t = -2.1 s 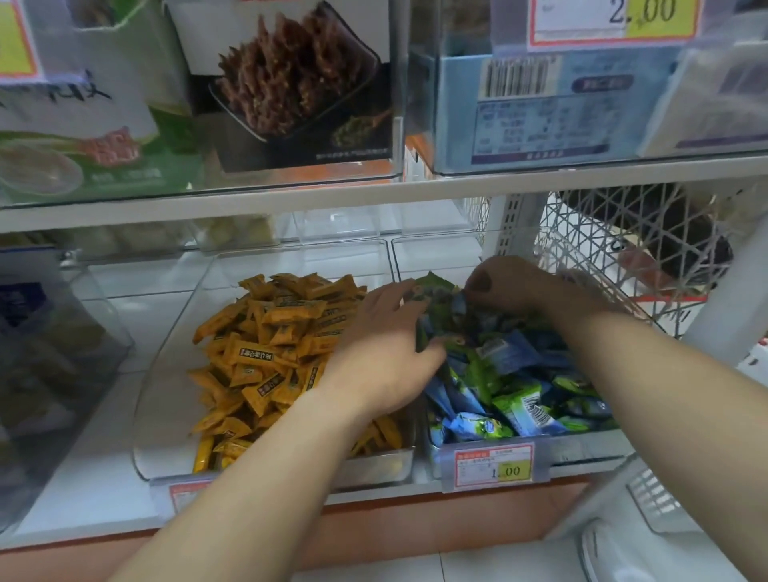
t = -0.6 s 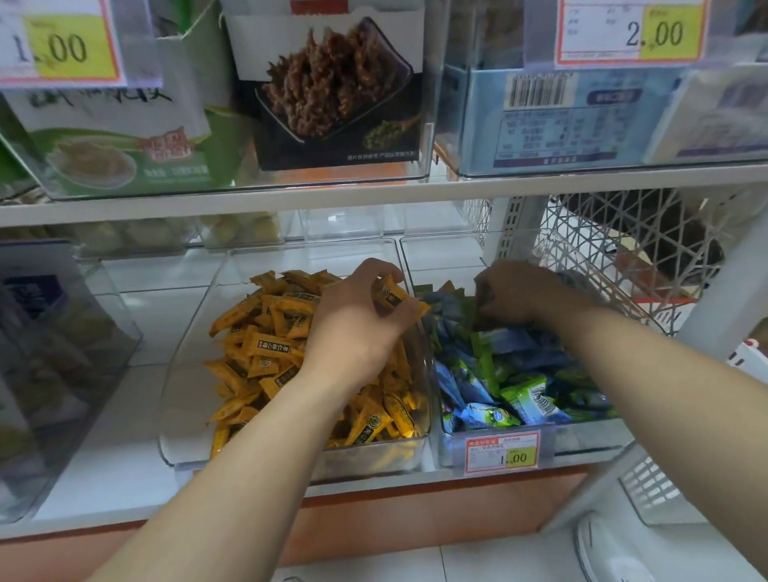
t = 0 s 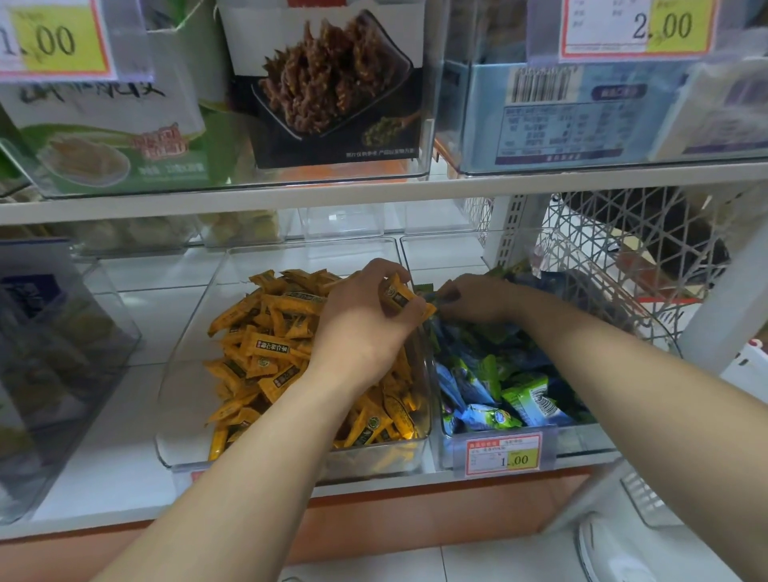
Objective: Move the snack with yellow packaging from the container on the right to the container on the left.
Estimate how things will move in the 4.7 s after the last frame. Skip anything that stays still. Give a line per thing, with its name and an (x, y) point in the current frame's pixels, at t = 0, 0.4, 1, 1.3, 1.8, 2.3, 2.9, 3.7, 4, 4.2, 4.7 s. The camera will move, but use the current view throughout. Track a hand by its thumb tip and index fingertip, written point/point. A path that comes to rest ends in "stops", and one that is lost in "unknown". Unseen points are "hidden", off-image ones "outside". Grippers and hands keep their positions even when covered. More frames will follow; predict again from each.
yellow snack packet: (406, 295) (409, 298) (404, 299) (403, 297) (401, 300) (422, 295) (312, 268) hidden hidden hidden hidden
yellow snack packet: hidden hidden hidden hidden (464, 259) (484, 267) (351, 252) hidden hidden hidden hidden
left hand: (420, 295)/(411, 282) (423, 297)/(413, 282) (423, 299)/(412, 284) (422, 297)/(410, 283) (417, 295)/(406, 281) (433, 295)/(425, 279) (313, 263)/(307, 242) (445, 334)/(419, 317) (446, 333)/(424, 314) stops
right hand: (435, 309)/(447, 317) (441, 295)/(450, 288) (443, 316)/(437, 299) (423, 319)/(429, 319) (455, 283)/(462, 278) (475, 286)/(486, 289) (338, 273)/(366, 269) (440, 315)/(449, 306) (469, 331)/(470, 327) (482, 335)/(486, 335) (441, 302)/(437, 296)

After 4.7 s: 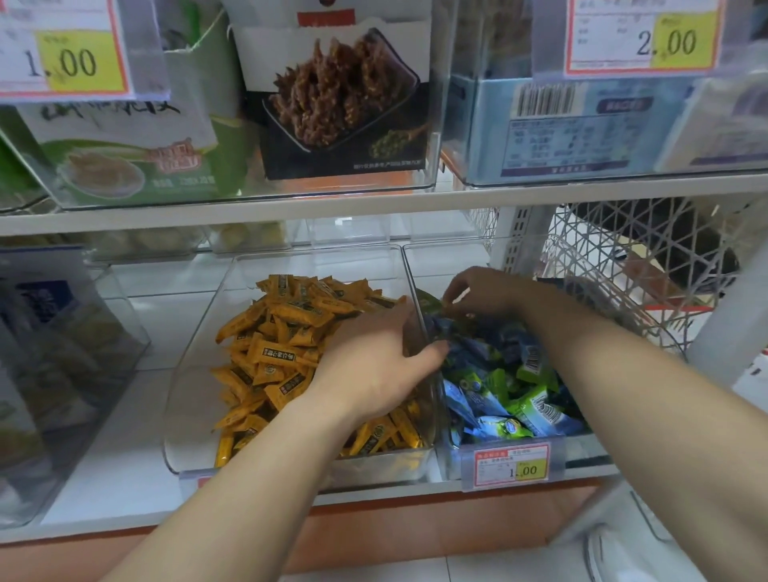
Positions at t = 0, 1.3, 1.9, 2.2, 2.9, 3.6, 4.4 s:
yellow snack packet: hidden (471, 307) (482, 322) (482, 317) (402, 266) hidden hidden
yellow snack packet: hidden (477, 266) (500, 285) (520, 315) (420, 274) hidden hidden
left hand: (452, 339)/(432, 324) (451, 340)/(425, 323) (482, 329)/(465, 306) (481, 313)/(458, 309) (419, 279)/(436, 243) (335, 290)/(295, 255) (450, 337)/(425, 287)
right hand: (446, 309)/(442, 303) (470, 285)/(463, 279) (479, 298)/(469, 301) (500, 293)/(496, 288) (416, 242)/(424, 245) (423, 253)/(421, 264) (513, 288)/(511, 282)

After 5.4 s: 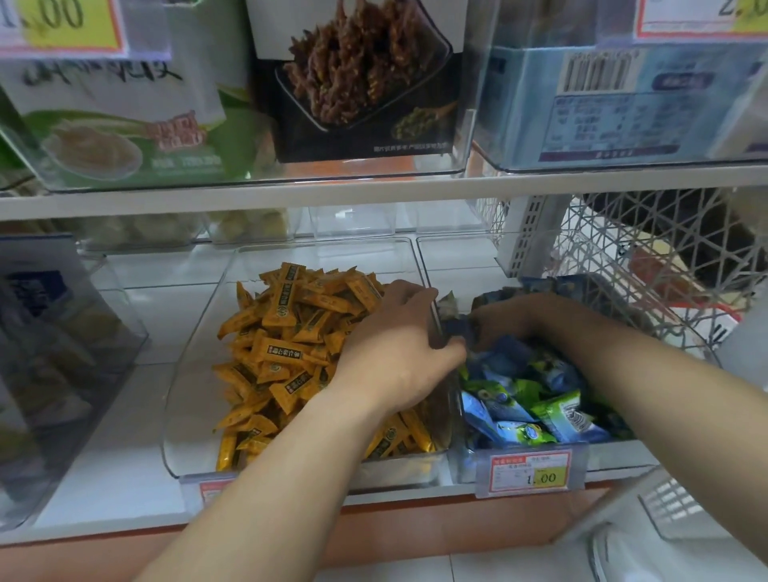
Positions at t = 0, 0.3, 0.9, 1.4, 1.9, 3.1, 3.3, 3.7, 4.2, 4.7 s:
yellow snack packet: hidden hidden (500, 328) (536, 329) (533, 335) hidden hidden hidden hidden hidden
left hand: (466, 335)/(438, 282) (467, 337)/(440, 293) (492, 337)/(460, 287) (500, 346)/(491, 349) (516, 354)/(511, 354) (400, 282)/(377, 240) (456, 309)/(432, 267) (461, 324)/(438, 287) stops
right hand: (472, 347)/(474, 351) (475, 347)/(495, 342) (521, 303)/(513, 297) (536, 330)/(524, 317) (551, 346)/(539, 346) (475, 307)/(476, 282) (475, 353)/(485, 323) (479, 348)/(482, 333) (480, 332)/(476, 295) (497, 354)/(499, 352)

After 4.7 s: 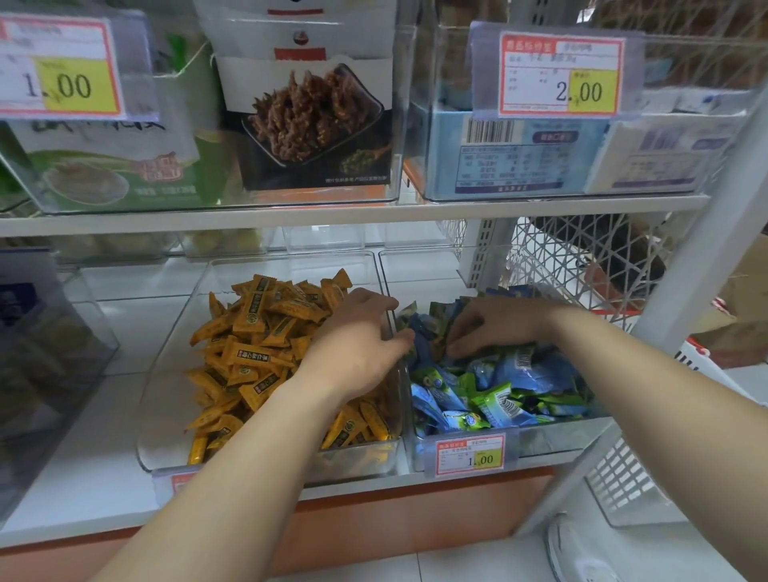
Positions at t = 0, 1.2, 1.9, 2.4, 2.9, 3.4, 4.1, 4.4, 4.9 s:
yellow snack packet: hidden hidden hidden hidden (451, 327) (428, 291) hidden hidden hidden
left hand: (413, 327)/(397, 297) (379, 287)/(383, 274) (337, 296)/(316, 252) (415, 334)/(396, 294) (410, 333)/(394, 297) (427, 305)/(417, 261) (421, 350)/(407, 309) (419, 347)/(407, 306) (418, 347)/(401, 299)
right hand: (446, 355)/(451, 353) (410, 275)/(418, 276) (424, 321)/(424, 324) (428, 360)/(441, 355) (437, 345)/(437, 341) (426, 289)/(434, 282) (445, 330)/(452, 325) (426, 319)/(427, 320) (426, 340)/(420, 339)

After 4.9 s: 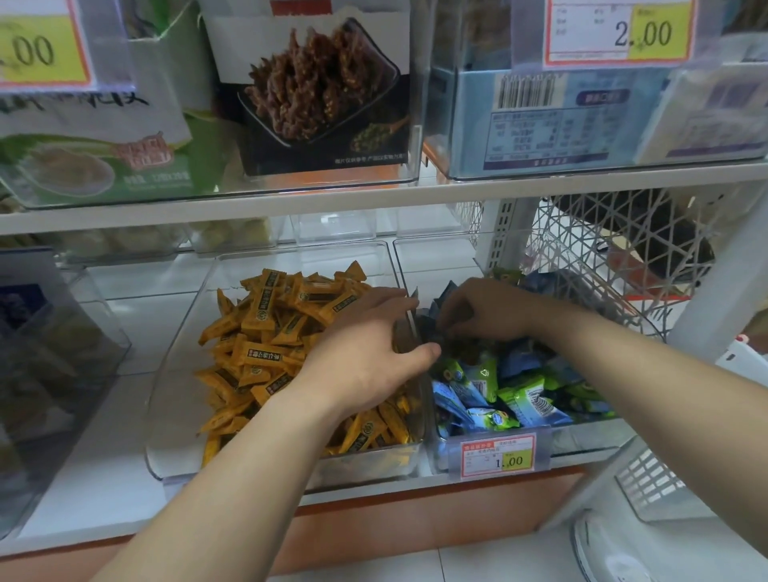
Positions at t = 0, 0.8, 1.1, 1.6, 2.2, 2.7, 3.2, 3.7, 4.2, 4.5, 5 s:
yellow snack packet: hidden (458, 346) (469, 302) (430, 292) hidden hidden hidden hidden hidden hidden hidden
yellow snack packet: hidden hidden hidden hidden hidden (493, 386) (494, 387) (495, 387) (496, 387) (480, 359) (454, 288)
left hand: (439, 342)/(419, 291) (439, 347)/(424, 294) (442, 340)/(422, 295) (451, 294)/(438, 246) (445, 339)/(416, 289) (443, 347)/(417, 294) (443, 346)/(416, 297) (441, 346)/(416, 296) (440, 347)/(415, 295) (441, 346)/(416, 296) (471, 306)/(459, 266)
right hand: (446, 333)/(439, 332) (460, 361)/(461, 354) (457, 303)/(463, 294) (445, 272)/(438, 279) (449, 384)/(438, 381) (476, 288)/(487, 268) (470, 381)/(450, 365) (487, 393)/(481, 393) (499, 396)/(483, 400) (474, 343)/(466, 340) (475, 280)/(478, 269)

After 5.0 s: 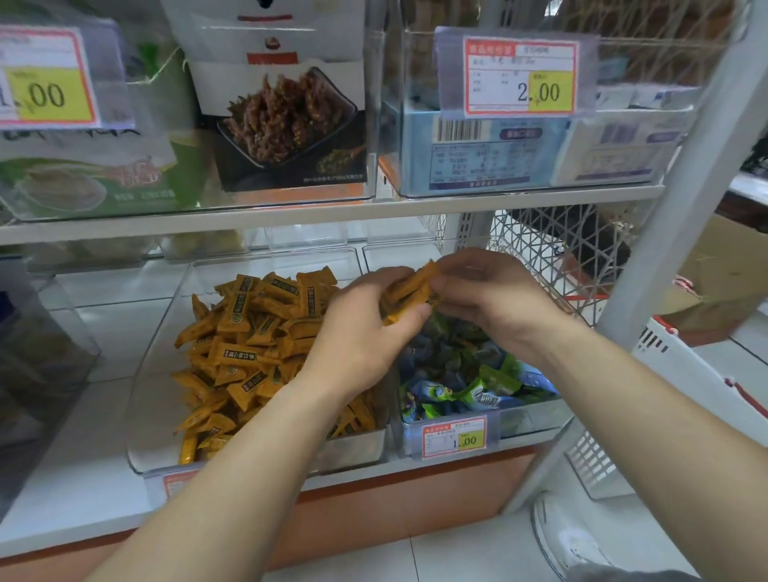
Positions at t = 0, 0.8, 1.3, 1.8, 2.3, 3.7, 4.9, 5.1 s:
yellow snack packet: hidden hidden hidden hidden (532, 326) (499, 372) (546, 303) (544, 302)
yellow snack packet: hidden hidden hidden hidden hidden hidden (522, 310) (531, 324)
left hand: (427, 305)/(417, 270) (464, 360)/(456, 328) (486, 341)/(472, 346) (474, 343)/(485, 329) (512, 313)/(509, 300) (504, 332)/(507, 317) (519, 301)/(524, 300) (530, 309)/(524, 304)
right hand: (431, 282)/(433, 273) (479, 368)/(484, 325) (483, 373)/(498, 380) (482, 368)/(486, 362) (508, 325)/(503, 286) (495, 364)/(512, 369) (544, 303)/(536, 302) (540, 302)/(524, 307)

